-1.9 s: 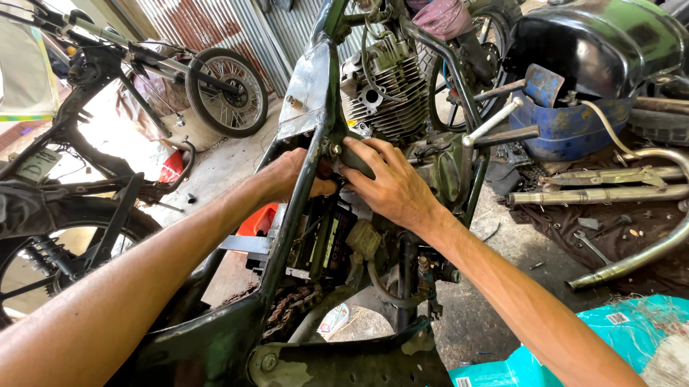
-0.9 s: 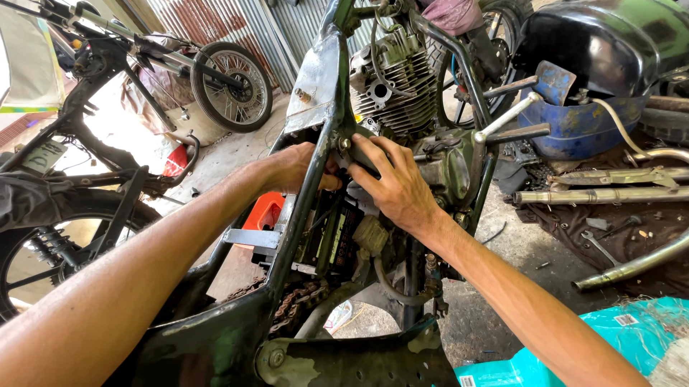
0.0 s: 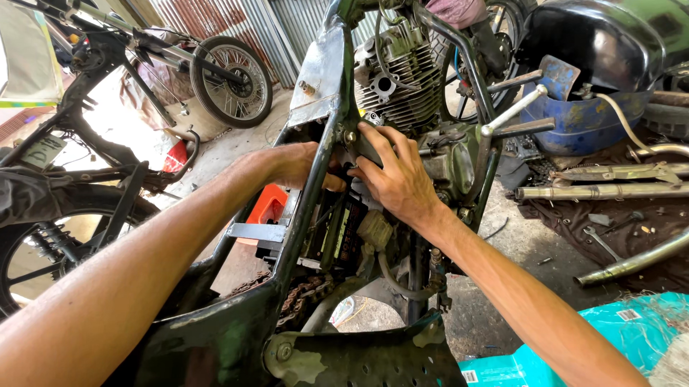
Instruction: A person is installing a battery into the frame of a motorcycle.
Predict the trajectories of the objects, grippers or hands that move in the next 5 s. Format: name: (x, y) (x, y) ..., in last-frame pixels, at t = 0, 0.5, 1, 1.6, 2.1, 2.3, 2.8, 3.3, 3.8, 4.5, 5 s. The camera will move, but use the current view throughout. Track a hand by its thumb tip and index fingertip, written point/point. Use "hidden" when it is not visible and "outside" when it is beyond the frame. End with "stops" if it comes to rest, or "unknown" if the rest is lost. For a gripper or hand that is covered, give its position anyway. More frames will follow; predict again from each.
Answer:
left hand: (346, 187)/(335, 184) (355, 196)/(333, 186) (361, 201)/(339, 186) (359, 202)/(341, 181) (355, 204)/(342, 178) (352, 203)/(341, 175) (351, 205)/(342, 171) stops

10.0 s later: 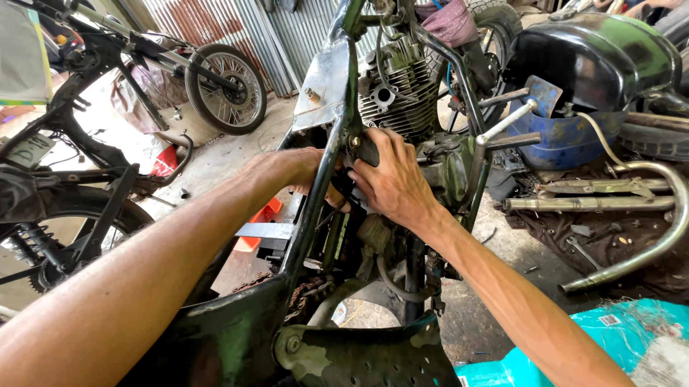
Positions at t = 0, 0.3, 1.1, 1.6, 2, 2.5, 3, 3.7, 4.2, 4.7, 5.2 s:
right hand: (349, 172)/(360, 167) (349, 170)/(358, 165) (349, 171)/(359, 168) (350, 173)/(359, 171) (350, 172)/(358, 169) (350, 172)/(359, 170) (352, 174)/(361, 172) (352, 172)/(359, 169) (342, 212)/(344, 205) (336, 226)/(336, 228) (333, 233)/(337, 236)

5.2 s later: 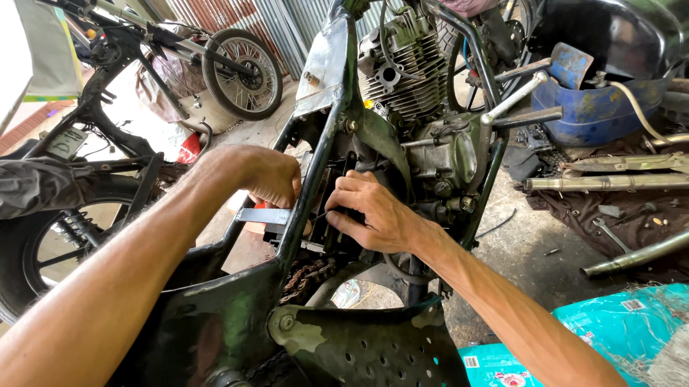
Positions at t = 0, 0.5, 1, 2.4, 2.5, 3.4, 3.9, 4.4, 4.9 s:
black motorcycle battery: (321, 213) (321, 213) (321, 213) (324, 210) (324, 212) (336, 218) (334, 218) (337, 214) (331, 212)
left hand: (282, 205)/(294, 200) (279, 216)/(292, 201) (282, 213)/(295, 201) (290, 213)/(294, 198) (287, 211)/(293, 196) (293, 204)/(325, 173) (318, 232)/(316, 181) (317, 219)/(320, 177) (303, 203)/(316, 171)
right hand: (325, 217)/(331, 220) (325, 225)/(327, 226) (324, 233)/(330, 230) (324, 230)/(326, 227) (325, 230)/(327, 228) (349, 258)/(360, 202) (340, 246)/(354, 197) (369, 251)/(360, 243) (329, 223)/(330, 226)

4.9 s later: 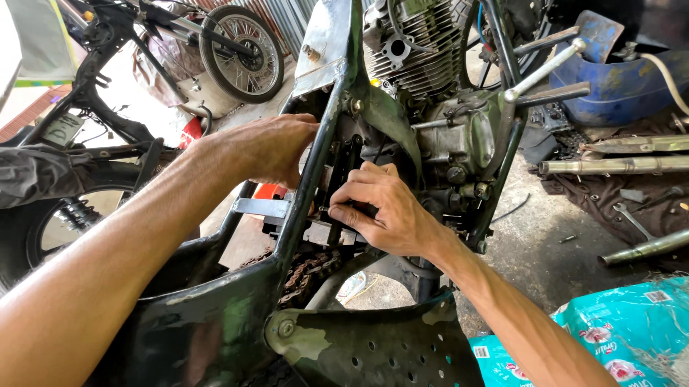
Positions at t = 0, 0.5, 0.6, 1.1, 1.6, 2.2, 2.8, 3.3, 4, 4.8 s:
black motorcycle battery: (332, 198) (332, 197) (332, 196) (331, 194) (321, 197) (317, 207) (334, 199) (333, 196) stops
thin black battery cable: (327, 209) (326, 207) (325, 207) (325, 208) (314, 196) (323, 182) (332, 168) (325, 171) stops
left hand: (301, 188)/(316, 153) (298, 183)/(316, 152) (295, 184)/(314, 151) (290, 194)/(317, 153) (291, 199)/(322, 152) (303, 213)/(336, 149) (304, 224)/(337, 157) (312, 225)/(333, 162) (296, 195)/(311, 134) (307, 192)/(315, 135)
right hand: (330, 210)/(331, 213) (327, 210)/(327, 211) (327, 211)/(327, 210) (327, 211)/(328, 212) (315, 201)/(312, 194) (298, 199)/(300, 197) (358, 180)/(344, 166) (311, 201)/(315, 163) (314, 210)/(319, 165) (314, 204)/(324, 165)

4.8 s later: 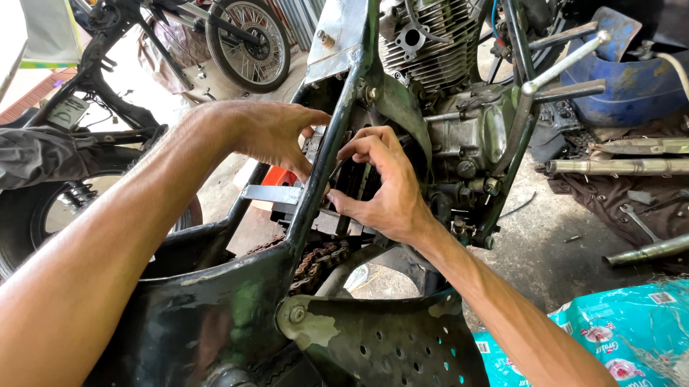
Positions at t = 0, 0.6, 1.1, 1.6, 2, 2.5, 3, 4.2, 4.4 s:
black motorcycle battery: (346, 183) (346, 181) (347, 189) (347, 188) (347, 188) (345, 187) (313, 171) (325, 157) (325, 157)
left hand: (320, 182)/(328, 124) (315, 180)/(328, 123) (316, 165)/(325, 117) (316, 162)/(326, 116) (321, 162)/(316, 119) (318, 156)/(309, 117) (308, 139)/(300, 104) (128, 149)/(145, 173) (118, 164)/(127, 182)
right hand: (327, 194)/(339, 155) (327, 184)/(338, 158) (373, 203)/(376, 171) (348, 225)/(370, 181) (397, 194)/(402, 154) (428, 173)/(404, 175) (360, 192)/(357, 194) (300, 149)/(308, 185) (303, 151)/(312, 191)

